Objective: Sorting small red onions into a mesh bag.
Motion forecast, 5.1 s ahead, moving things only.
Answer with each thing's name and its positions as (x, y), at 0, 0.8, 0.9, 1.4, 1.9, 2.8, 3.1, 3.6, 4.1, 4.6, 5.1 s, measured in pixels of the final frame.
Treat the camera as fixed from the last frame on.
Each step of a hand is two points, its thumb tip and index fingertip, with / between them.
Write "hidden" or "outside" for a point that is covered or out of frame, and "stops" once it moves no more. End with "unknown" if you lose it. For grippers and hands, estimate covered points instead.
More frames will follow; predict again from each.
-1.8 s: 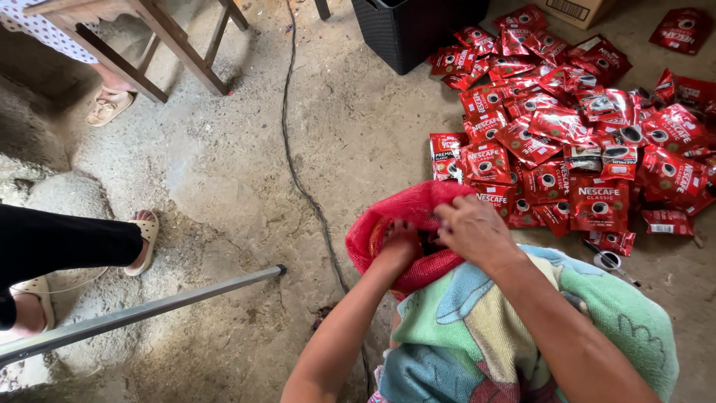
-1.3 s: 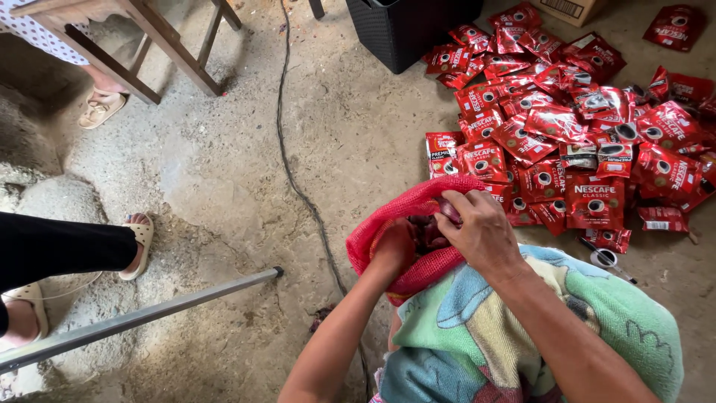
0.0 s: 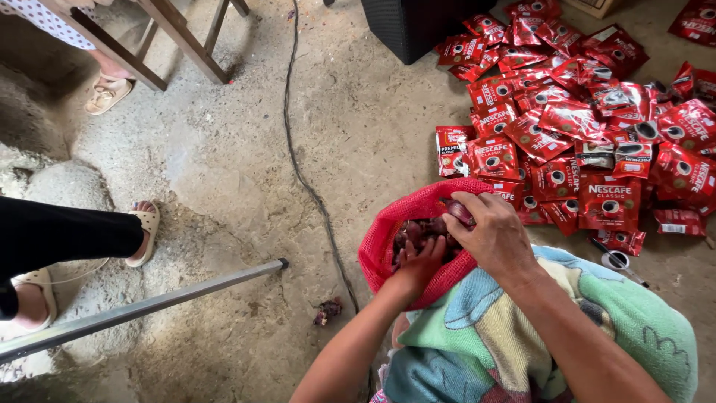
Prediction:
shiny red onion: (460, 212) (456, 215) (457, 216) (456, 218) (459, 218) hidden hidden hidden hidden (468, 235) (467, 234)
left hand: (437, 259)/(442, 240) (416, 245)/(414, 230) (419, 239)/(419, 221) (420, 232)/(413, 221) (419, 237)/(416, 227) (409, 240)/(392, 221) (413, 244)/(394, 224) (421, 250)/(398, 224) (401, 238)/(386, 219) (390, 255)/(395, 226) (408, 256)/(416, 244)
right hand: (446, 218)/(456, 194) (446, 222)/(454, 198) (446, 223)/(454, 199) (444, 225)/(454, 199) (446, 226)/(454, 200) (449, 227)/(442, 207) (449, 227)/(443, 208) (449, 229)/(443, 210) (451, 229)/(444, 209) (459, 241)/(456, 219) (456, 243)/(454, 217)

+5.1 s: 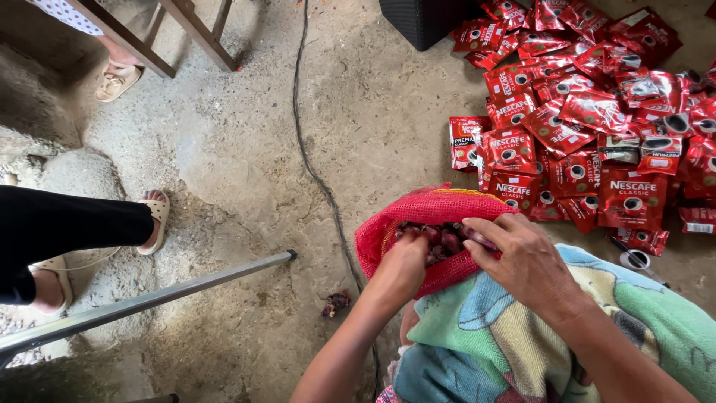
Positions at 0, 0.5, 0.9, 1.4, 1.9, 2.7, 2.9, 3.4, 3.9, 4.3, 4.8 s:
red mesh bag of onions: (430, 237) (427, 240) (425, 239) (428, 242) (429, 244) (419, 247) (415, 248) (416, 249) (422, 242) stops
shiny red onion: (480, 238) (475, 239) (475, 242) (478, 240) (476, 239) (465, 249) (463, 253) (463, 250) (471, 245) stops
left hand: (417, 257)/(425, 244) (434, 243)/(413, 234) (421, 239)/(411, 233) (433, 250)/(420, 246) (440, 253)/(432, 234) (418, 248)/(417, 242) (409, 248)/(406, 244) (408, 238)/(407, 238) (407, 224)/(408, 218) (407, 209)/(409, 200) (404, 212)/(405, 203)
right hand: (468, 247)/(467, 220) (465, 251)/(465, 223) (465, 253)/(463, 225) (466, 252)/(465, 222) (465, 250)/(463, 221) (458, 259)/(456, 234) (455, 262)/(453, 239) (456, 260)/(455, 236) (459, 256)/(459, 229) stops

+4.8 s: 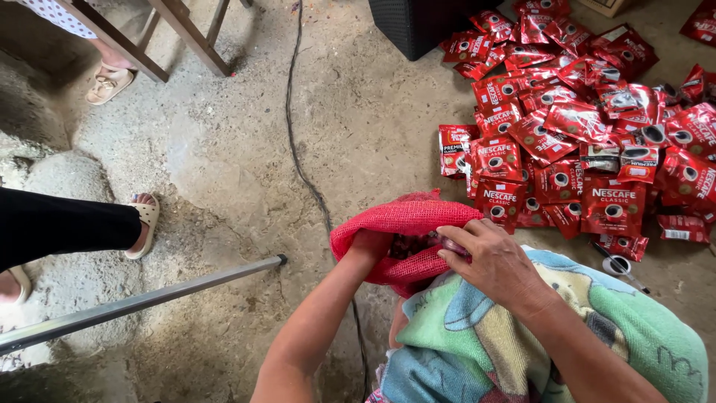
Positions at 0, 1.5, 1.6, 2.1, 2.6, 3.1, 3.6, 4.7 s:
shiny red onion: (453, 245) (451, 239) (452, 239) (457, 236) (460, 241) (460, 238) (468, 239) (484, 242)
clump of dry onion scraps: hidden hidden hidden (398, 260) (303, 293) (314, 303) (314, 303) hidden
left hand: (392, 215)/(393, 206) (394, 232)/(397, 210) (396, 240)/(398, 222) (380, 255)/(391, 250) (292, 286)/(298, 286) (302, 303)/(301, 303) (342, 260)/(331, 240) (334, 272)/(323, 259)
right hand: (443, 255)/(442, 229) (441, 250)/(442, 223) (442, 250)/(442, 222) (447, 245)/(449, 219) (451, 253)/(449, 224) (450, 248)/(451, 221) (457, 247)/(461, 220) (474, 247)/(479, 221)

